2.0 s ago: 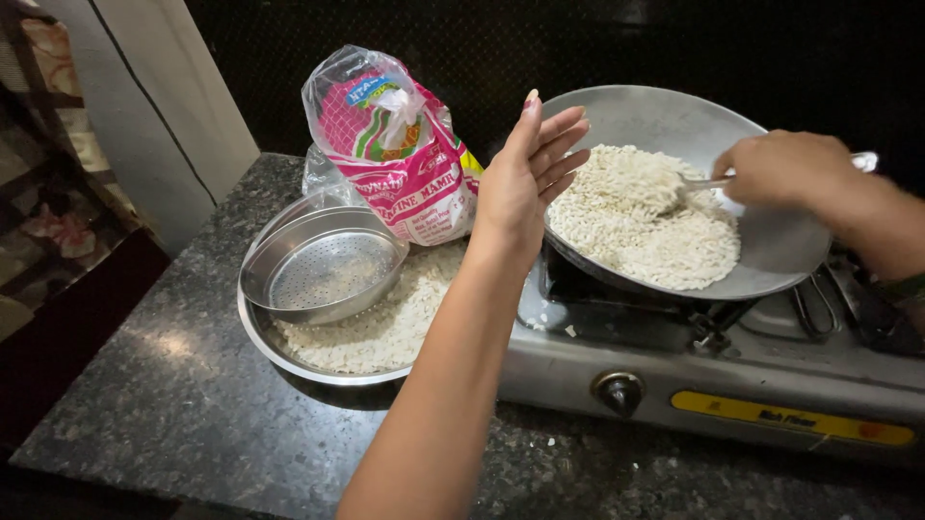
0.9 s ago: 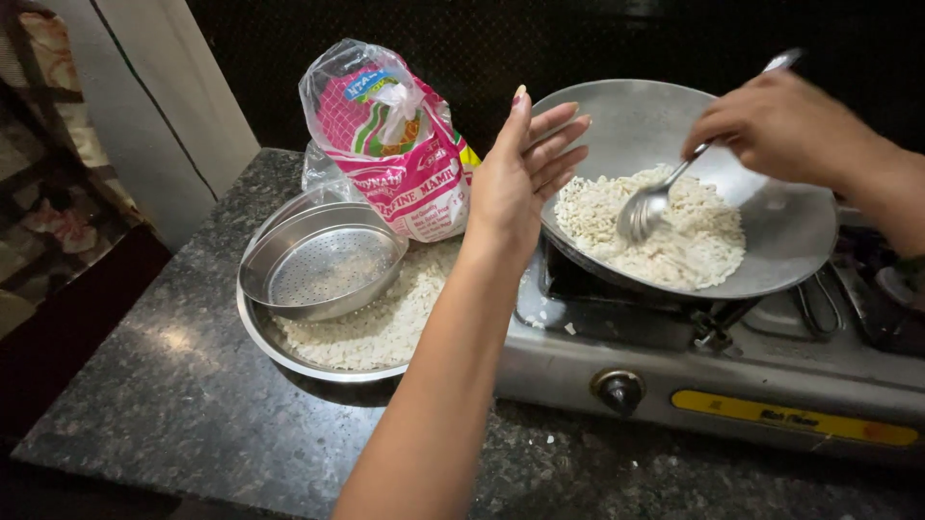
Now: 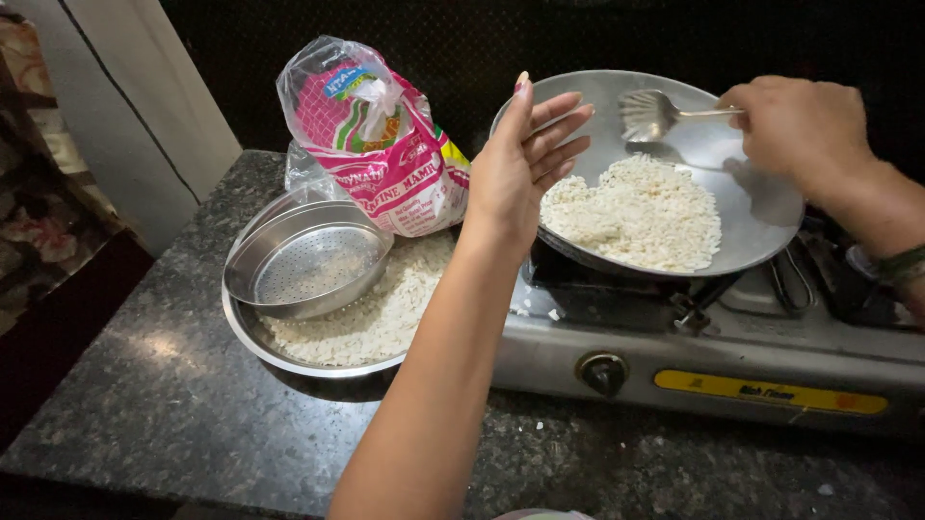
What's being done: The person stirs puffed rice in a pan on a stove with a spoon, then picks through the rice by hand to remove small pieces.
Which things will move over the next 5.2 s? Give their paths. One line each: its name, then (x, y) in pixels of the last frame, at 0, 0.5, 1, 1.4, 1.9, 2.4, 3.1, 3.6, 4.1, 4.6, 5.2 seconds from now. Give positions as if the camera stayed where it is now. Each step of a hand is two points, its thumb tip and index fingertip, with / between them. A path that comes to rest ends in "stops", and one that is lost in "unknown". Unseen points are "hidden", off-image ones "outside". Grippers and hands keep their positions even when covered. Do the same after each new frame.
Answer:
steel serving spoon: (704, 114) (686, 216) (666, 173) (737, 141) (648, 224) (620, 196) (667, 164) (708, 121) (631, 179) (685, 160) (644, 175)
left hand: (520, 87)/(575, 98) (527, 85)/(581, 96) (521, 88)/(575, 96) (522, 83)/(581, 95) (522, 87)/(577, 98) (505, 80)/(566, 88) (506, 83)/(563, 93) (501, 88)/(560, 96) stops
right hand: (749, 127)/(729, 108) (701, 215)/(696, 213) (695, 171)/(687, 190) (783, 153)/(755, 127) (666, 223)/(657, 224) (642, 196)/(629, 206) (688, 173)/(663, 156) (741, 139)/(714, 118) (658, 174)/(629, 170) (719, 167)/(696, 155) (652, 174)/(651, 196)

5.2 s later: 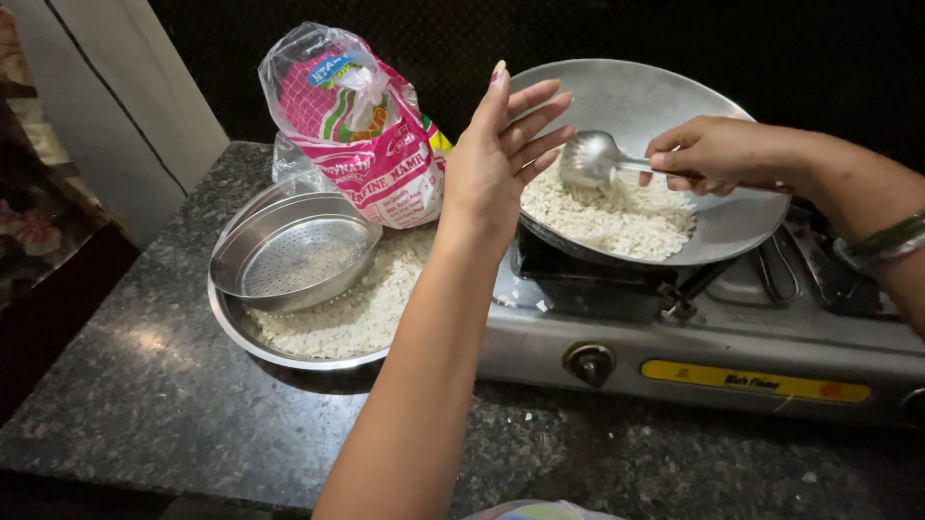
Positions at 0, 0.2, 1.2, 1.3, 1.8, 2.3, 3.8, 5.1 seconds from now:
steel serving spoon: (639, 165) (628, 196) (708, 112) (716, 117) (621, 168) (673, 167) (642, 159) (690, 114)
right hand: (647, 164)/(646, 186) (644, 185)/(642, 206) (744, 116)/(724, 99) (746, 149)/(726, 113) (636, 170)/(610, 164) (695, 170)/(674, 161) (661, 164)/(643, 158) (704, 152)/(699, 104)

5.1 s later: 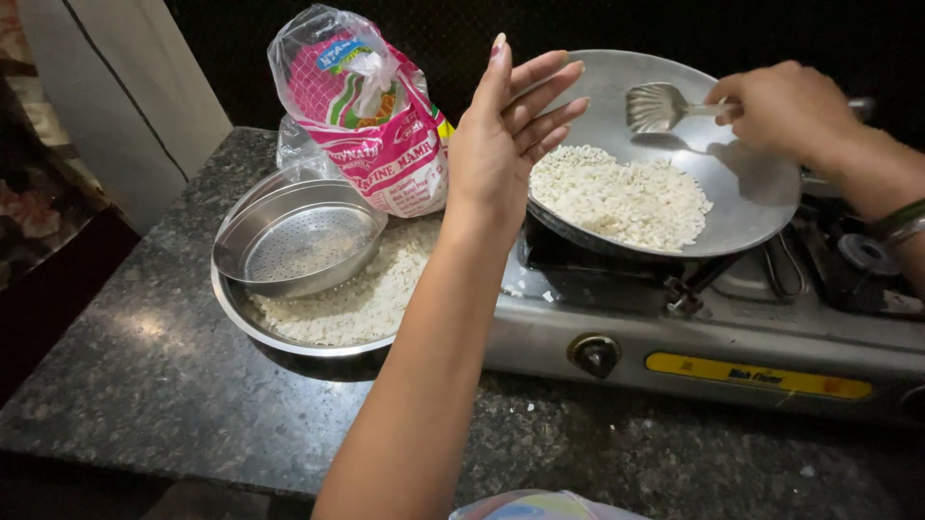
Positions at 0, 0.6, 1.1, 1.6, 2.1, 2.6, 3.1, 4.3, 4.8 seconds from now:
steel serving spoon: (705, 110) (673, 159) (739, 154) (645, 170) (672, 210) (644, 155) (650, 120) (687, 129) (688, 203)
right hand: (718, 149)/(715, 100) (702, 160)/(684, 151) (747, 179)/(750, 157) (660, 170)/(651, 188) (705, 203)/(697, 204) (656, 165)/(638, 153) (679, 134)/(652, 115) (714, 142)/(705, 117) (720, 207)/(706, 193)

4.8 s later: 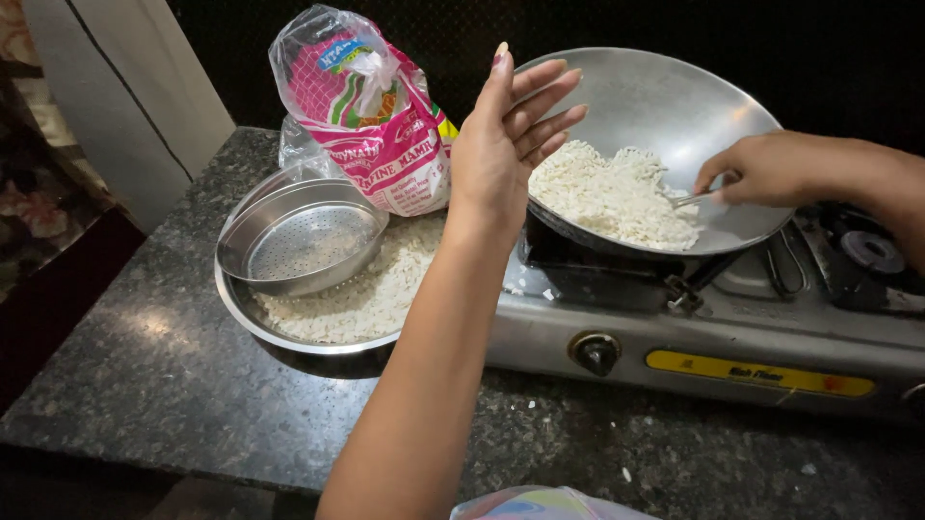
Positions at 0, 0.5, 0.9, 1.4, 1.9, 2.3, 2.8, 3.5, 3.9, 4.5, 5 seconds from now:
steel serving spoon: (688, 199) (661, 156) (694, 125) (714, 122) (675, 115) (680, 102) (688, 95) (689, 91) (683, 92) (697, 88) (673, 105)
left hand: (498, 63)/(558, 66) (513, 61)/(565, 67) (591, 165)/(595, 164) (627, 134)/(626, 136) (656, 130)/(644, 156) (646, 122)/(637, 142) (651, 135)/(647, 126) (649, 122)/(643, 141) (652, 119)/(650, 154) (658, 119)/(643, 143) (638, 121)/(613, 123)
right hand: (721, 203)/(707, 190) (681, 157)/(673, 176) (718, 134)/(718, 126) (709, 152)/(713, 137) (659, 151)/(655, 137) (663, 134)/(660, 146) (667, 132)/(661, 143) (657, 139)/(653, 123) (659, 137)/(649, 131) (665, 132)/(654, 132) (701, 136)/(678, 136)

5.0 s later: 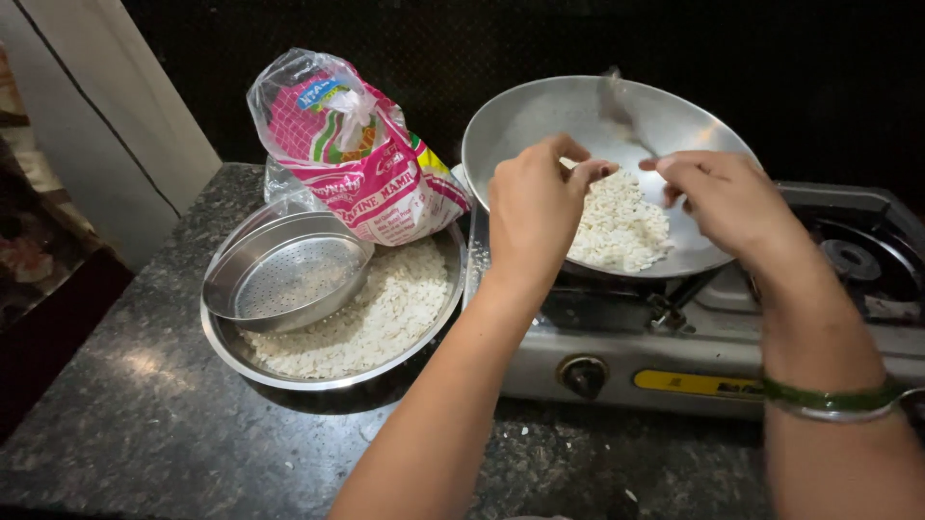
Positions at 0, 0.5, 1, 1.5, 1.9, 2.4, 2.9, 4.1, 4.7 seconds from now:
steel serving spoon: (640, 142) (678, 149) (672, 147) (617, 193) (608, 210) (642, 173) (656, 128) (629, 191) (679, 181)
left hand: (605, 161)/(583, 163) (542, 158)/(558, 111) (539, 140)/(556, 117) (538, 140)/(551, 120) (531, 135)/(545, 114) (532, 136)/(545, 117) (524, 134)/(540, 113) (531, 133)/(547, 114) (537, 131)/(552, 113)
right hand: (668, 170)/(648, 169) (703, 159)/(698, 153) (687, 155)/(671, 142) (619, 189)/(621, 210) (614, 199)/(613, 219) (651, 180)/(643, 166) (682, 141)/(661, 133) (645, 201)/(624, 187) (693, 190)/(676, 179)

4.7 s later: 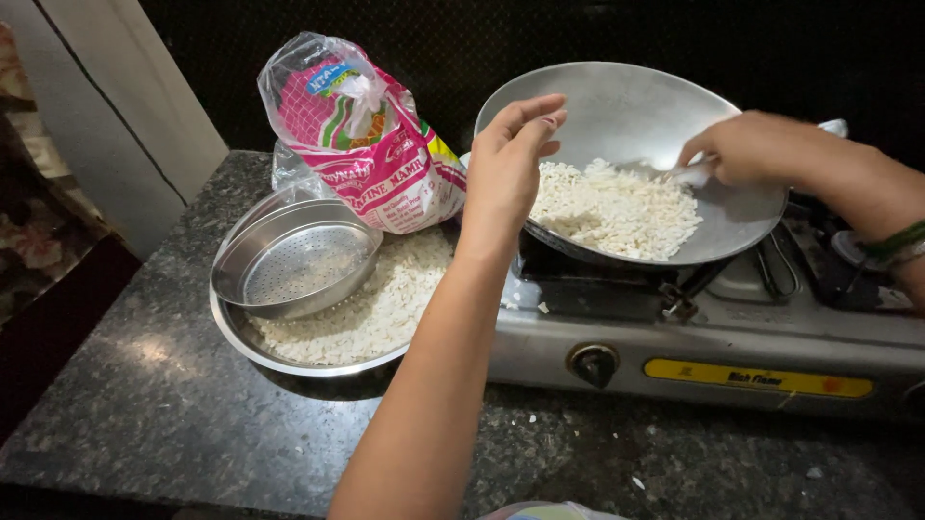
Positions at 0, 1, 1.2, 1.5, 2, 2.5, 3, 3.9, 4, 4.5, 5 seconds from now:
steel serving spoon: (689, 172) (678, 224) (697, 191) (641, 168) (649, 134) (685, 119) (630, 208) (673, 181) (664, 161) (698, 117) (620, 154)
left hand: (546, 118)/(562, 99) (541, 118)/(560, 98) (542, 121)/(560, 101) (540, 120)/(557, 100) (533, 122)/(549, 102) (519, 125)/(534, 103) (528, 119)/(543, 98) (528, 126)/(543, 105) (529, 125)/(544, 104) (565, 129)/(556, 86) (570, 141)/(550, 62)
right hand: (704, 181)/(686, 169) (702, 207)/(701, 215) (710, 182)/(710, 178) (655, 174)/(645, 161) (673, 151)/(645, 135) (703, 130)/(672, 119) (645, 211)/(633, 208) (686, 187)/(676, 178) (678, 174)/(667, 161) (722, 129)/(700, 100) (640, 155)/(617, 147)

